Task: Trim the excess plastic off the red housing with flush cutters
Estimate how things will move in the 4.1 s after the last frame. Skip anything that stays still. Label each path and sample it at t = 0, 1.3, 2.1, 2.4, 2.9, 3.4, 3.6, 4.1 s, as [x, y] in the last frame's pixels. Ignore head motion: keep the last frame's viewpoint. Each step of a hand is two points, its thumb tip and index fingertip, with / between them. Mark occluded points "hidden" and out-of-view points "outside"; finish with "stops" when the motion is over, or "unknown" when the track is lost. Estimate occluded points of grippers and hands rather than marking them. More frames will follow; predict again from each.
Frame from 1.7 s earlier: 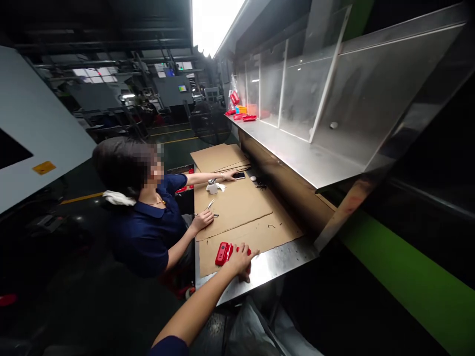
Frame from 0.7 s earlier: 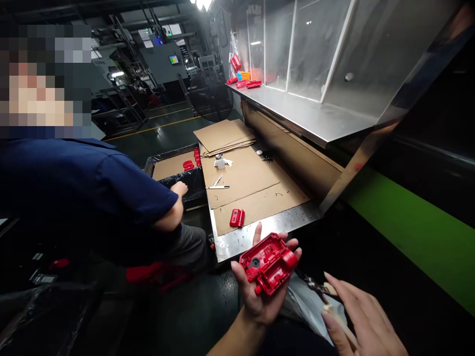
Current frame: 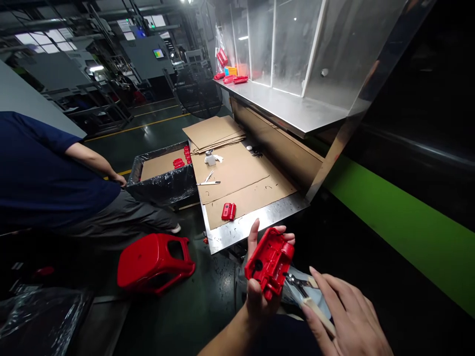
red plastic housing: [269, 262] [279, 247] [284, 259] [289, 272] [285, 277] [285, 278] [287, 279] [290, 280]
flush cutters with cream handles: [312, 302] [343, 293] [363, 290] [316, 275] [300, 272] stops
left hand: [249, 281]/[255, 222] [246, 230]/[281, 218] [244, 239]/[295, 227] [252, 247]/[309, 241] [258, 248]/[318, 255] [260, 248]/[317, 257] [260, 251]/[317, 259] [265, 251]/[322, 268]
right hand: [304, 308]/[313, 272] [340, 297]/[335, 276] [363, 303]/[346, 265] [312, 280]/[310, 246] [297, 273]/[294, 252] [296, 274]/[294, 252] [297, 275]/[295, 253] [299, 270]/[296, 258]

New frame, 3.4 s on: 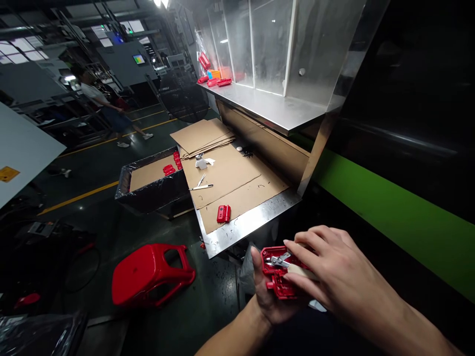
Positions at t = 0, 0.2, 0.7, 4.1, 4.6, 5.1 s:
red plastic housing: [279, 272] [280, 273] [283, 273] [271, 249] [272, 253] [254, 256]
left hand: [253, 246]/[307, 248] [254, 248]/[308, 250] [258, 249]/[312, 258] [241, 264]/[250, 220] [248, 245]/[272, 226] [222, 258]/[236, 228]

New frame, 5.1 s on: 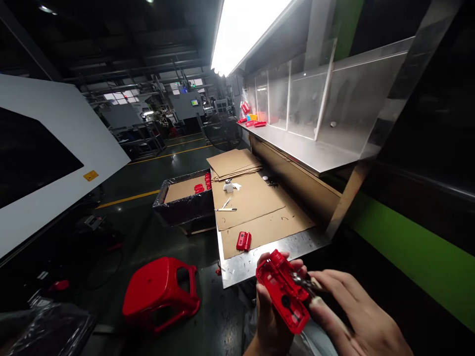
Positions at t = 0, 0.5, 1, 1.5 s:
red plastic housing: [284, 291] [284, 283] [284, 281] [284, 279]
left hand: [253, 284]/[266, 257] [264, 298]/[271, 257] [264, 297]/[272, 257] [271, 296]/[273, 257]

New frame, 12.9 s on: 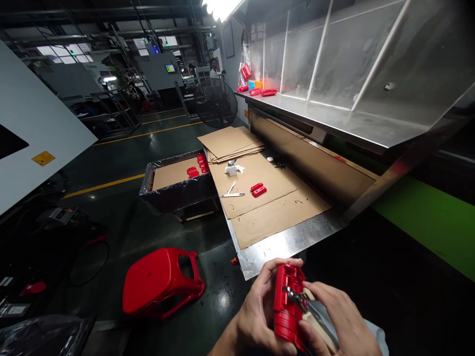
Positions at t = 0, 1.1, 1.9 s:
red plastic housing: [288, 305] [279, 286] [281, 293]
flush cutters with cream handles: hidden [317, 305] [290, 313]
left hand: outside/[293, 265] [246, 255]/[290, 249] [255, 259]/[302, 262]

